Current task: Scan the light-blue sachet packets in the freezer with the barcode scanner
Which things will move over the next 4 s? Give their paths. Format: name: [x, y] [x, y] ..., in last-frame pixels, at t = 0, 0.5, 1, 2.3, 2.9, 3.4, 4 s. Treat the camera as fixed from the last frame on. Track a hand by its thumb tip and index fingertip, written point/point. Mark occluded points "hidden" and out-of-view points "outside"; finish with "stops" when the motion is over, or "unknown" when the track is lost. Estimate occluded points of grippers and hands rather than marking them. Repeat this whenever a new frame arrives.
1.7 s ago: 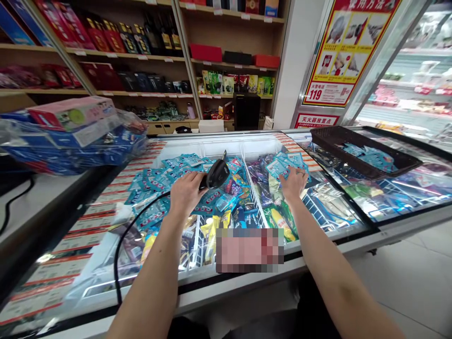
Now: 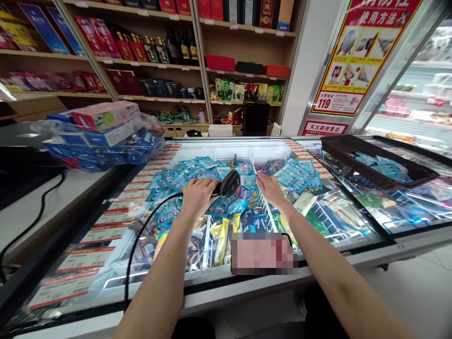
black corded barcode scanner: [227, 186] [231, 187] [231, 187] [231, 185] [224, 180] [217, 180] [213, 180]
light-blue sachet packet: [249, 182] [251, 182] [255, 179] [267, 173] [288, 171] stops
left hand: [219, 194]/[220, 184] [220, 196]/[223, 185] [221, 196]/[224, 186] [222, 195]/[224, 184] [216, 192]/[216, 180] [208, 190]/[209, 181] [205, 190]/[204, 181]
right hand: [257, 181]/[256, 173] [256, 187]/[260, 176] [259, 185]/[265, 176] [271, 177]/[275, 172] [288, 173]/[297, 168] [283, 178]/[291, 171] [241, 210]/[233, 204]

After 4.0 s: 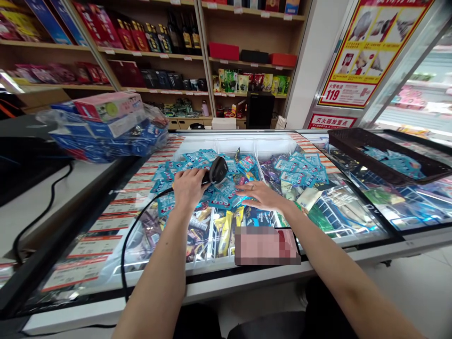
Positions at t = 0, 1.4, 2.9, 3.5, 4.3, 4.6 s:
black corded barcode scanner: [216, 172] [236, 180] [230, 178] [225, 174] [217, 171] [223, 173]
light-blue sachet packet: [237, 199] [267, 170] [295, 165] stops
light-blue sachet packet: hidden hidden hidden hidden [232, 196] [244, 189]
left hand: [209, 182]/[207, 173] [227, 190]/[228, 179] [222, 187]/[222, 177] [216, 185]/[216, 174] [210, 181]/[208, 173] [215, 184]/[214, 173]
right hand: [245, 203]/[236, 196] [274, 173]/[279, 169] [297, 167]/[302, 163] [283, 173]/[284, 170] [243, 205]/[237, 203] [250, 194]/[255, 188]

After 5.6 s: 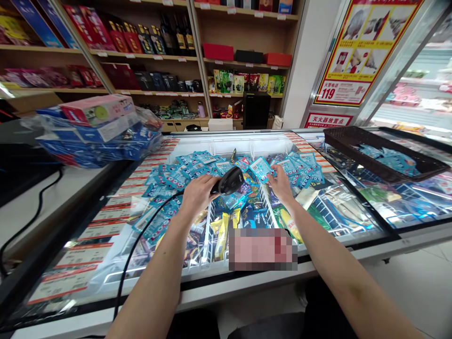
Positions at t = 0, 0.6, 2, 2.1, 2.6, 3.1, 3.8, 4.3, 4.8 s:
black corded barcode scanner: [230, 182] [230, 180] [208, 173] [207, 173] [205, 172] [208, 173] [231, 181] [239, 179] [239, 179]
light-blue sachet packet: [261, 169] [261, 170] [297, 165] [295, 164] [295, 164] [295, 164] hidden hidden hidden
light-blue sachet packet: hidden hidden hidden hidden [237, 166] [236, 172] [259, 172] [266, 167] [262, 168]
left hand: [220, 192]/[221, 181] [220, 192]/[221, 180] [204, 185]/[201, 175] [203, 184]/[200, 175] [199, 183]/[197, 175] [202, 185]/[200, 175] [222, 191]/[224, 180] [230, 188]/[231, 178] [229, 190]/[231, 178]
right hand: [268, 174]/[270, 168] [269, 175]/[270, 169] [294, 166]/[305, 165] [294, 166]/[303, 164] [242, 189]/[239, 175] [243, 186]/[241, 182] [264, 175]/[267, 169] [274, 170]/[275, 166] [271, 171]/[271, 166]

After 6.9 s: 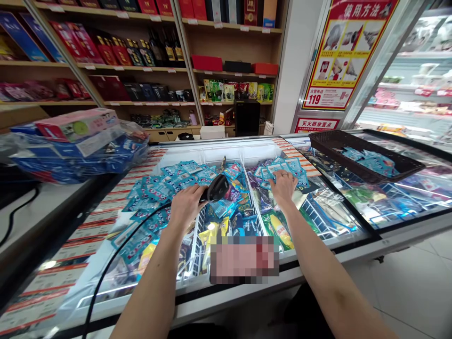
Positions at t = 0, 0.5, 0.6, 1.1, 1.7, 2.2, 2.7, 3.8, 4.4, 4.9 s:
black corded barcode scanner: [215, 189] [209, 189] [208, 188] [188, 191] [194, 192] [201, 194] [204, 194] [218, 192] stops
light-blue sachet packet: hidden hidden hidden [225, 178] [237, 183] [242, 179] [233, 188] [245, 177] stops
left hand: [207, 200]/[208, 189] [201, 200]/[200, 188] [199, 200]/[198, 189] [179, 202]/[180, 192] [186, 203]/[185, 192] [191, 204]/[193, 193] [195, 204]/[196, 193] [209, 203]/[209, 192] [210, 204]/[211, 193] [209, 207]/[211, 194]
right hand: [271, 176]/[273, 174] [252, 187]/[250, 180] [249, 190]/[246, 183] [225, 201]/[219, 190] [233, 194]/[238, 188] [241, 192]/[243, 184] [234, 195]/[242, 183] [254, 181]/[255, 174] stops

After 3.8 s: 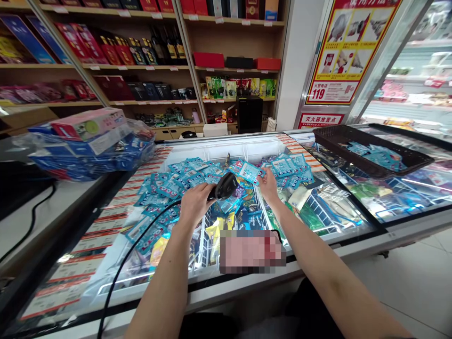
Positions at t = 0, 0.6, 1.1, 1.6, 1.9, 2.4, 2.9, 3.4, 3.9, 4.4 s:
black corded barcode scanner: [224, 187] [226, 188] [225, 190] [225, 195] [226, 200] [215, 205] [199, 204] [202, 206] [206, 206] [226, 203]
light-blue sachet packet: [250, 172] [248, 174] [247, 173] [253, 174] [271, 177] [269, 176] [269, 176] hidden hidden hidden
light-blue sachet packet: hidden hidden hidden hidden hidden hidden [230, 175] [238, 183] [245, 180] [252, 178]
left hand: [216, 198]/[216, 187] [216, 199]/[217, 188] [216, 201]/[217, 189] [216, 206]/[217, 194] [215, 210]/[217, 197] [203, 214]/[207, 202] [190, 219]/[190, 205] [192, 221]/[193, 206] [195, 221]/[196, 207] [216, 215]/[216, 201]
right hand: [259, 176]/[259, 170] [258, 177]/[260, 170] [258, 176]/[260, 170] [262, 178]/[262, 170] [276, 182]/[275, 177] [269, 184]/[264, 182] [234, 192]/[222, 183] [242, 190]/[237, 186] [248, 186]/[250, 172] [257, 181]/[258, 174]

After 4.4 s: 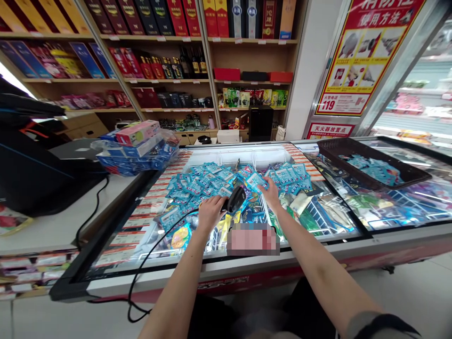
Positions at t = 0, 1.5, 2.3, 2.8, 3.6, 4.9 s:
black corded barcode scanner: [234, 201] [236, 200] [236, 201] [230, 202] [213, 194] [225, 193]
light-blue sachet packet: [256, 183] [258, 185] [272, 181] [270, 185] [270, 185] hidden
light-blue sachet packet: hidden hidden hidden hidden [239, 190] [247, 183]
left hand: [226, 210]/[228, 199] [228, 211]/[230, 200] [228, 209]/[229, 200] [221, 210]/[223, 200] [208, 205]/[207, 196] [218, 202]/[218, 192]
right hand: [260, 185]/[262, 179] [267, 185]/[264, 180] [273, 190]/[268, 188] [270, 191]/[267, 187] [237, 196]/[239, 193] [250, 188]/[252, 177]

